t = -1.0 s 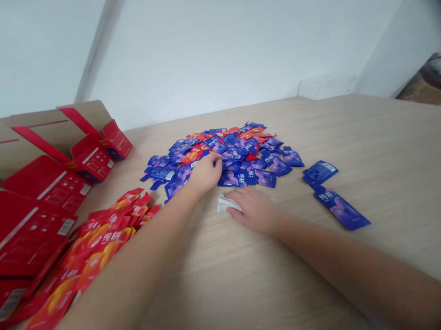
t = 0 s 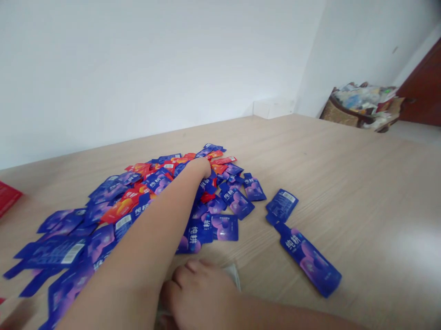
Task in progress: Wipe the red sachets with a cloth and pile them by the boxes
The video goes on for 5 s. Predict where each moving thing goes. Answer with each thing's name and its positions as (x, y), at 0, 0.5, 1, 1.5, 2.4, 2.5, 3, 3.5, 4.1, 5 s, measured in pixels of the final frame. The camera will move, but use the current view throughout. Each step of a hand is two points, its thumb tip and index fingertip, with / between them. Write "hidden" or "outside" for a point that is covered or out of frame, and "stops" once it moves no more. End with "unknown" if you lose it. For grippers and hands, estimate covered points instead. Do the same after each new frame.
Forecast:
white cloth: (232, 275) (227, 279) (226, 278) (225, 278) (223, 277) (223, 277) (157, 307) (186, 260) (201, 233) (182, 270)
bunch of red sachets: (220, 163) (222, 164) (224, 167) (236, 159) (232, 170) (233, 168) (211, 153) outside (158, 289) outside
left hand: (211, 171)/(208, 166) (220, 156)/(216, 151) (221, 163)/(218, 158) (237, 165)/(234, 159) (226, 178)/(224, 171) (226, 177)/(224, 170) (210, 166)/(208, 149) outside/(144, 311) (166, 290)/(149, 257) outside
right hand: (156, 327)/(170, 299) (158, 312)/(155, 295) unknown

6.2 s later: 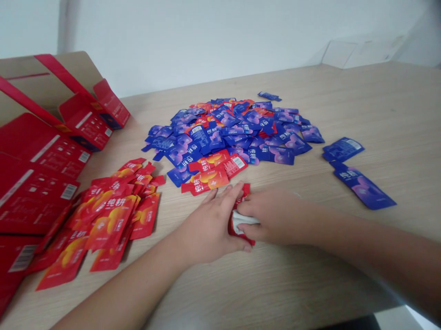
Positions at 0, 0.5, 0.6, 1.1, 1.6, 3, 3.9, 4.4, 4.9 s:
white cloth: (243, 222) (246, 193) (249, 202) (244, 199) (251, 173) (245, 212) (247, 188) (245, 197) (246, 209)
left hand: (249, 251)/(249, 185) (252, 232)/(239, 190) (248, 230)/(239, 188) (248, 237)/(236, 180) (255, 246)/(253, 216) (250, 237)/(237, 178) (251, 235)/(234, 179) (252, 240)/(236, 180) (254, 241)/(234, 178)
right hand: (240, 229)/(245, 225) (243, 195)/(234, 192) (244, 212)/(239, 213) (238, 202)/(232, 197) (246, 174)/(244, 170) (243, 217)/(239, 213) (243, 193)/(238, 186) (243, 202)/(238, 201) (247, 214)/(240, 210)

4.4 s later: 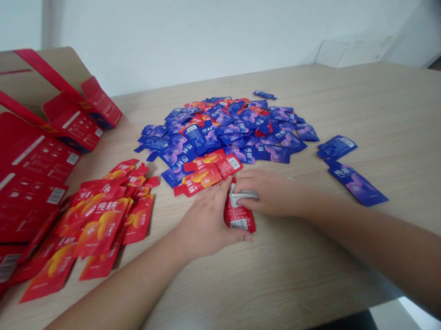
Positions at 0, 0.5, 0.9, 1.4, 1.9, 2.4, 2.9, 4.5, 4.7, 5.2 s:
white cloth: (242, 197) (244, 209) (239, 194) (246, 169) (247, 169) (246, 170) (247, 168) hidden (239, 203) (239, 187)
red sachet: (239, 211) (239, 208) (240, 207) (236, 197) (122, 208) (92, 209) (83, 200) stops
red sachet: hidden hidden hidden hidden hidden hidden (205, 178) (241, 232) (240, 228) (242, 215)
left hand: (250, 240)/(233, 180) (252, 241)/(231, 177) (249, 237)/(228, 173) (243, 225)/(239, 200) (93, 211)/(99, 189) (102, 204)/(100, 198) (210, 189)/(214, 175) (237, 246)/(238, 183) (237, 248)/(236, 181) (245, 230)/(235, 194)
right hand: (240, 202)/(235, 201) (244, 214)/(237, 210) (235, 201)/(232, 199) (242, 172)/(241, 167) (242, 172)/(240, 166) stops

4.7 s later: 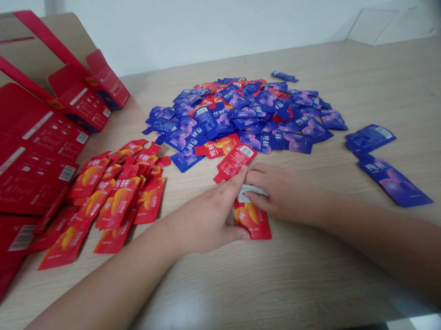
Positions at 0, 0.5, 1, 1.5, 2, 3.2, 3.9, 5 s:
white cloth: (251, 192) (252, 176) (254, 172) (254, 180) (252, 201) (252, 186) (265, 196) (256, 179)
red sachet: (252, 218) (254, 205) (254, 204) (255, 205) (255, 203) (253, 203) (259, 209) (263, 201)
left hand: (247, 239)/(251, 169) (257, 221)/(248, 183) (250, 223)/(242, 168) (261, 243)/(247, 168) (256, 236)/(248, 170) (254, 227)/(241, 171) (258, 238)/(244, 167) (260, 230)/(244, 173)
right hand: (248, 196)/(239, 192) (250, 180)/(246, 176) (252, 177)/(247, 170) (250, 183)/(243, 174) (251, 207)/(251, 209) (251, 192)/(250, 193) (259, 196)/(250, 188) (255, 182)/(253, 180)

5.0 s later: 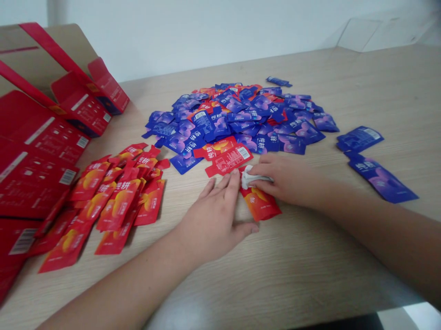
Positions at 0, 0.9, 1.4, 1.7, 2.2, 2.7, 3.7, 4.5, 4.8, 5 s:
white cloth: (253, 180) (250, 196) (257, 162) (261, 155) (259, 160) (256, 164) (254, 167) (257, 173) (252, 227) (250, 219)
red sachet: (260, 200) (252, 205) (244, 192) (234, 185) (252, 207) (251, 215) (250, 208) (249, 206) (244, 202) (244, 203)
left hand: (257, 228)/(241, 173) (257, 226)/(236, 175) (261, 234)/(255, 200) (222, 193)/(233, 171) (252, 223)/(252, 207) (263, 259)/(257, 207) (268, 242)/(258, 206) (268, 248)/(246, 173) (259, 248)/(244, 173) (260, 248)/(244, 172)
right hand: (252, 182)/(250, 181) (251, 201)/(248, 200) (251, 164)/(253, 161) (254, 159)/(258, 158) (252, 164)/(256, 161) (251, 169)/(254, 165) (250, 173)/(249, 167) (253, 182)/(250, 174) (256, 235)/(260, 238) (250, 225)/(252, 227)

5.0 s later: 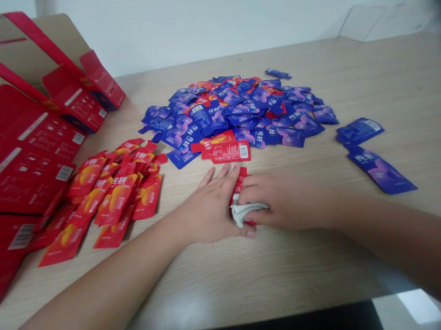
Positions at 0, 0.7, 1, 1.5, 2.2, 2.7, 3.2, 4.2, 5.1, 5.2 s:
white cloth: (247, 212) (250, 164) (249, 168) (240, 191) (252, 155) (256, 157) (253, 156) (261, 146) (236, 194) (238, 180)
red sachet: (242, 197) (248, 195) (249, 196) (249, 201) (232, 177) (84, 170) (97, 177) (108, 177) stops
red sachet: hidden hidden hidden hidden hidden hidden hidden (224, 205) (233, 205) (234, 204)
left hand: (257, 240)/(242, 166) (257, 217)/(238, 166) (253, 214)/(235, 165) (255, 215)/(228, 163) (222, 197)/(236, 176) (79, 169)/(66, 148) (125, 176)/(123, 163) (205, 187)/(213, 193) (245, 224)/(227, 160) (244, 222)/(226, 160)
right hand: (247, 218)/(249, 220) (249, 168)/(248, 165) (247, 173)/(245, 169) (240, 194)/(239, 192) (248, 159)/(250, 158) (248, 158)/(249, 157) (248, 159)/(249, 158) (255, 147)/(257, 147) (236, 198)/(229, 194) (235, 185)/(231, 180)

